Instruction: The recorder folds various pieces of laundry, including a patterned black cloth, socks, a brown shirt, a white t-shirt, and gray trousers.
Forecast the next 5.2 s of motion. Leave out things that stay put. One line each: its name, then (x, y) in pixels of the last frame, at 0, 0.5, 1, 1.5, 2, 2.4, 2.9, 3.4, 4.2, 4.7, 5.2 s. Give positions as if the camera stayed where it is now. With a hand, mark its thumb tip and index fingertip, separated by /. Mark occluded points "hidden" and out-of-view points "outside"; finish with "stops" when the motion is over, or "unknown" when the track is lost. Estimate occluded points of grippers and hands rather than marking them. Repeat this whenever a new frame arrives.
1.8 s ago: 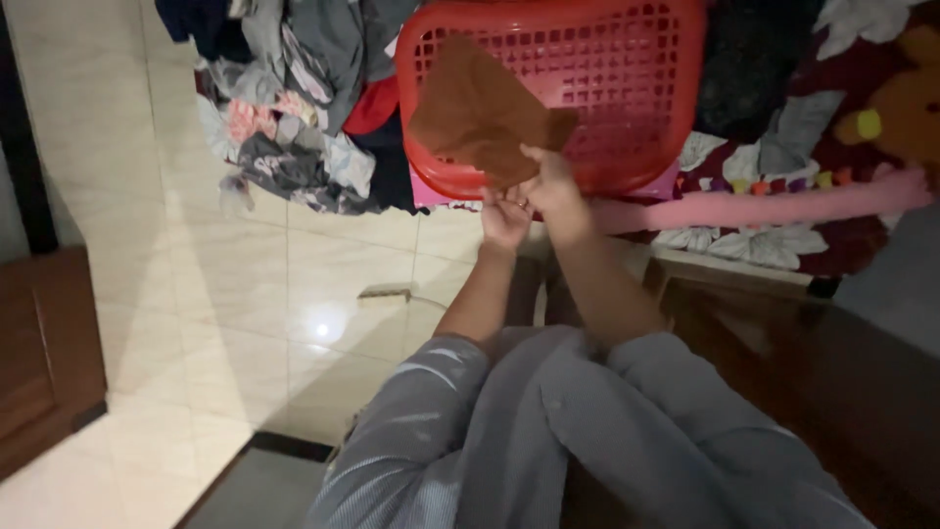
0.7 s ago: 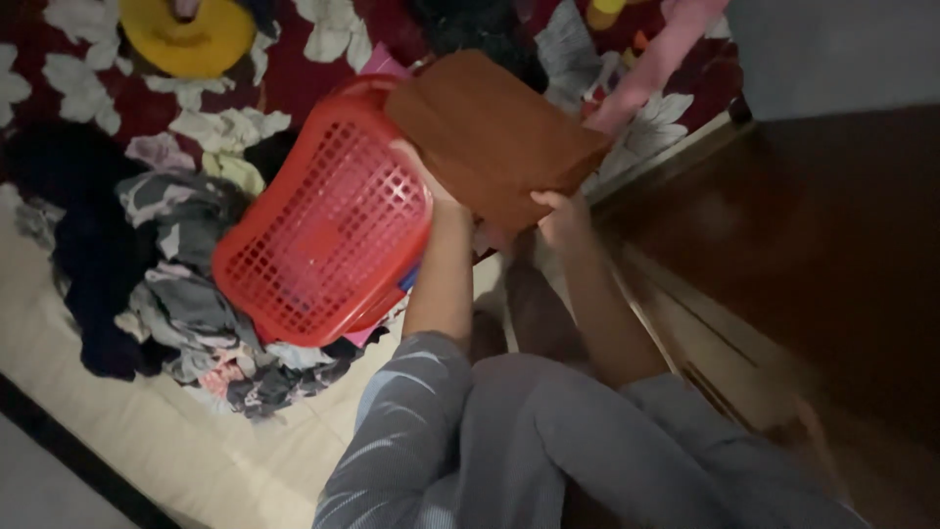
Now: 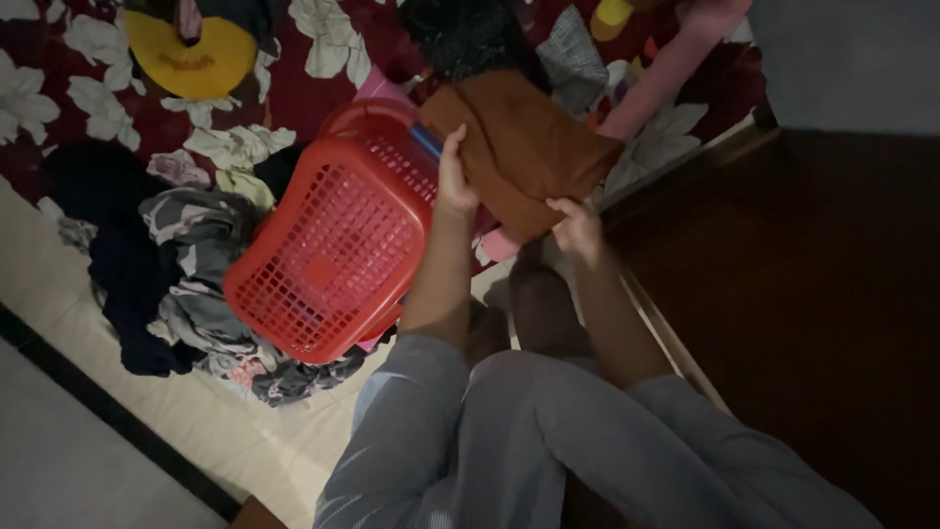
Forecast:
folded brown shirt: (517, 150) (477, 69) (467, 38) (482, 68) (486, 66) (478, 74) stops
left hand: (457, 128)/(480, 118) (387, 21)/(415, 8) (469, 111)/(457, 105) (486, 137)/(484, 127) (496, 136)/(494, 124) (500, 131)/(499, 121) (426, 176)/(427, 155) (286, 348)/(279, 324) (238, 433)/(236, 421) (253, 409)/(254, 401) (276, 407)/(277, 400)
right hand: (553, 201)/(564, 165) (501, 118)/(504, 79) (519, 136)/(529, 127) (530, 91)/(550, 88) (537, 101)/(548, 101) (535, 111)/(534, 116) (439, 160)/(431, 149) (292, 342)/(283, 332) (234, 417)/(232, 416) (218, 298)/(218, 284) (204, 317)/(192, 303)

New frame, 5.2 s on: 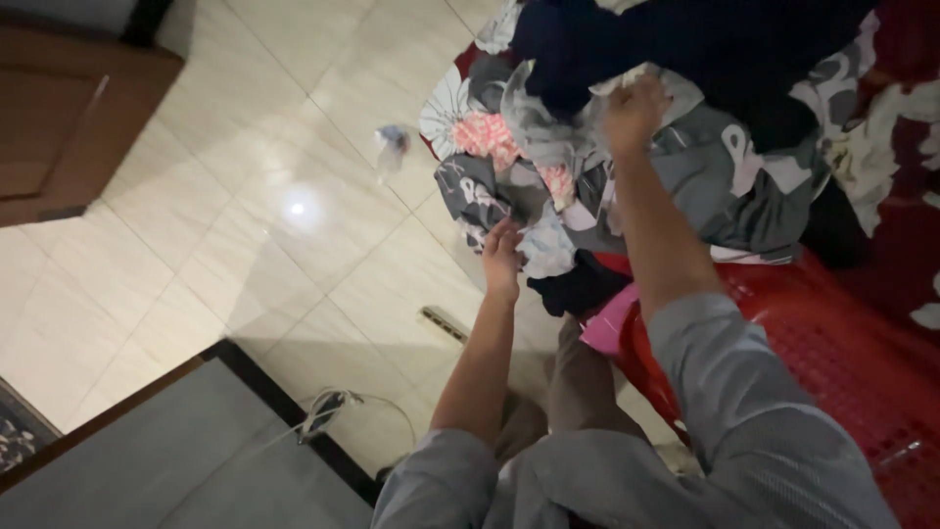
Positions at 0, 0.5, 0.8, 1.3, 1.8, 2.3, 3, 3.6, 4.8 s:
cream shorts with elastic waistband: (623, 79) (622, 78) (593, 141) outside outside outside outside outside outside
left hand: (509, 230)/(509, 217) (513, 243)/(513, 234) (512, 237)/(514, 223) (461, 335)/(442, 297) outside (310, 471)/(325, 456) outside outside outside
right hand: (625, 82)/(652, 64) (616, 82)/(620, 77) (568, 154)/(590, 155) (512, 369)/(505, 366) outside (528, 468)/(547, 442) (536, 491)/(535, 505) outside (434, 517)/(428, 471)

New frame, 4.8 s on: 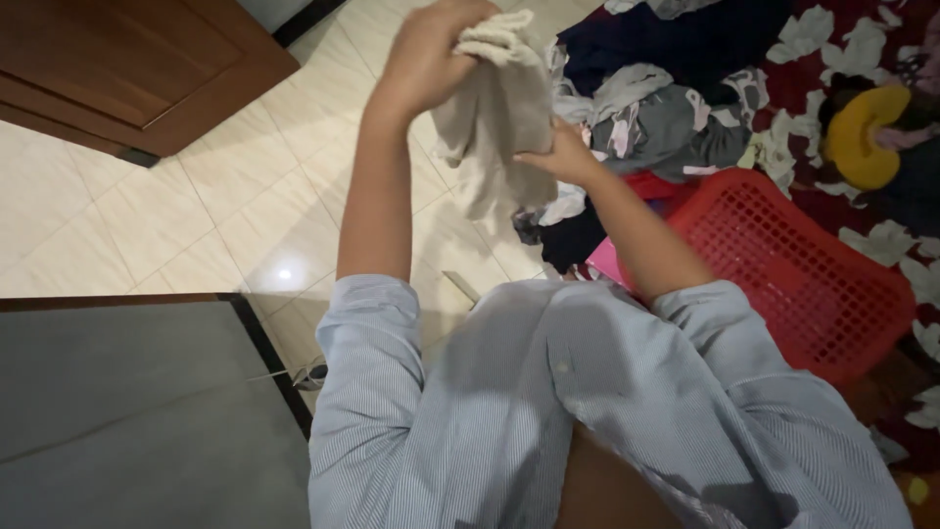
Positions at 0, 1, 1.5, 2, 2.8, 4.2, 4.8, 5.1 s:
cream shorts with elastic waistband: (496, 118) (463, 74) (462, 74) (447, 82) (670, 136) (784, 235) (776, 224) (776, 218)
left hand: (485, 47)/(497, 17) outside outside (295, 8)/outside (564, 33)/(571, 7) (727, 162)/(724, 145) (716, 268)/(743, 263) (753, 242)/(764, 237)
right hand: (518, 162)/(521, 130) (552, 164)/(571, 156) (559, 180)/(569, 172) (600, 122)/(603, 128) (821, 229)/(824, 234) (893, 269)/(905, 260) (765, 304)/(789, 284) (791, 283)/(802, 281)

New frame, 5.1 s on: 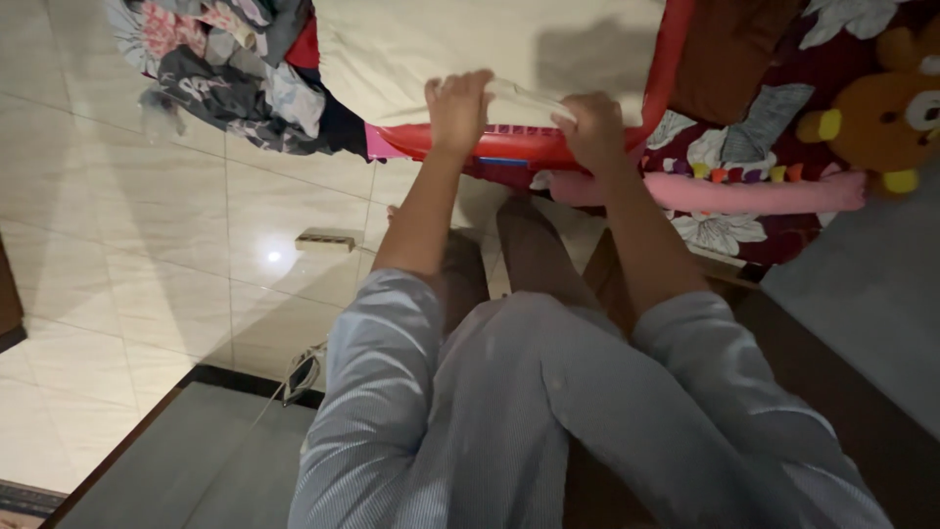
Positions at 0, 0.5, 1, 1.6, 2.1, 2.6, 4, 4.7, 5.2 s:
cream shorts with elastic waistband: (485, 56) (481, 47) (484, 46) (422, 35) (414, 46) (397, 46) (425, 101) (660, 130) (854, 162)
left hand: (491, 99)/(495, 83) (508, 133)/(497, 87) (506, 135)/(492, 81) (507, 141)/(479, 77) (500, 161)/(486, 141) (458, 145)/(462, 135) (406, 127)/(426, 109) (607, 135)/(628, 125) (772, 147)/(774, 99)
right hand: (554, 116)/(561, 103) (566, 87)/(582, 78) (563, 97)/(560, 109) (442, 68)/(454, 42) (407, 120)/(397, 108) (434, 97)/(425, 83) (534, 71)/(508, 82) (742, 141)/(674, 109) (885, 176)/(878, 153)

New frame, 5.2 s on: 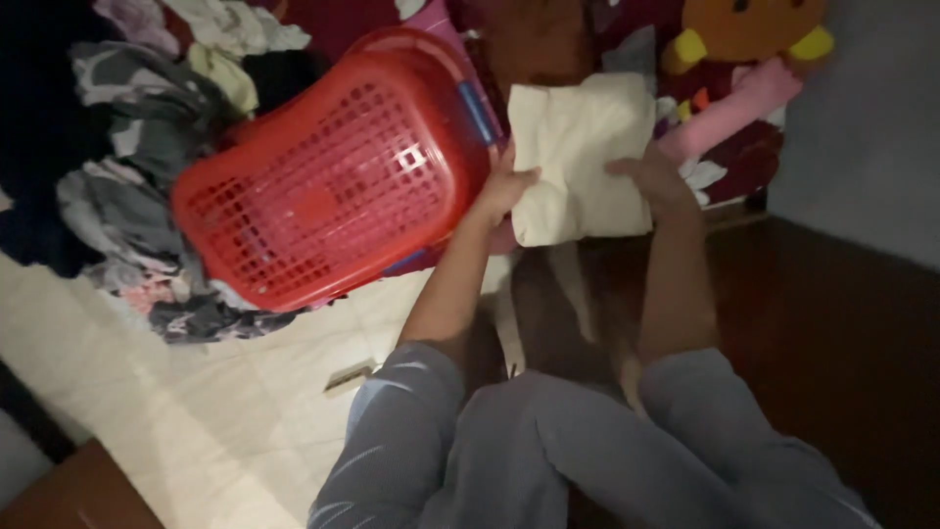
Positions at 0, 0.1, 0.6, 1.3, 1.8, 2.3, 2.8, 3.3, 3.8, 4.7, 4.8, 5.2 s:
cream shorts with elastic waistband: (582, 159) (583, 148) (548, 52) (531, 62) (546, 58) (546, 58) (546, 58) (546, 58) hidden hidden hidden hidden
light gray trousers: (85, 213) (85, 213) (85, 213) (85, 213) (85, 213) (85, 213) (85, 213) (85, 213) (85, 213) (47, 228) outside outside
left hand: (538, 168)/(511, 131) (543, 159)/(517, 122) (498, 51)/(478, 19) (518, 120)/(516, 95) (507, 110)/(498, 87) (297, 295)/(290, 270) (207, 493)/(200, 473) (161, 445)/(156, 432) (132, 364)/(133, 355) (144, 357)/(143, 351) (125, 364)/(126, 356) outside
right hand: (604, 162)/(607, 134) (605, 148)/(614, 124) (582, 44)/(588, 8) (579, 74)/(584, 41) (510, 97)/(515, 81) (363, 245)/(356, 232) (210, 435)/(203, 433) (136, 405)/(134, 404) (126, 277)/(128, 272) (40, 242)/(39, 238) outside outside

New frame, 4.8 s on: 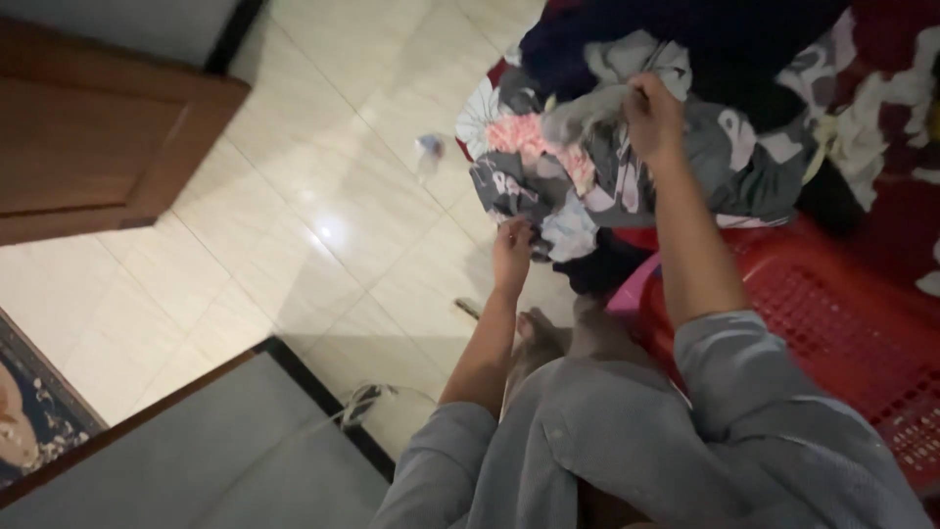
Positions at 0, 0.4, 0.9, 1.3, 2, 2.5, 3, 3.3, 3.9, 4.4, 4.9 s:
light gray trousers: (624, 85) (562, 283) (487, 378) (456, 390) (523, 499) (494, 471) (472, 485) (470, 462) (480, 520) outside (500, 504)
left hand: (524, 228)/(525, 218) (576, 317)/(559, 286) (386, 345)/(416, 311) (339, 414)/(356, 377) (492, 480)/(463, 462) (479, 472)/(456, 429) (413, 521)/(400, 489) outside/(380, 520) (394, 477)/(402, 474) (444, 474)/(457, 460) (465, 482)/(460, 466)
right hand: (629, 92)/(631, 88) (506, 340)/(499, 336) (532, 427)/(525, 395) (520, 353)/(531, 353) (501, 491)/(476, 442) (503, 438)/(488, 416) (529, 471)/(506, 434) (542, 375)/(518, 378) (492, 507)/(475, 520) (467, 524)/outside (471, 467)/(471, 455)

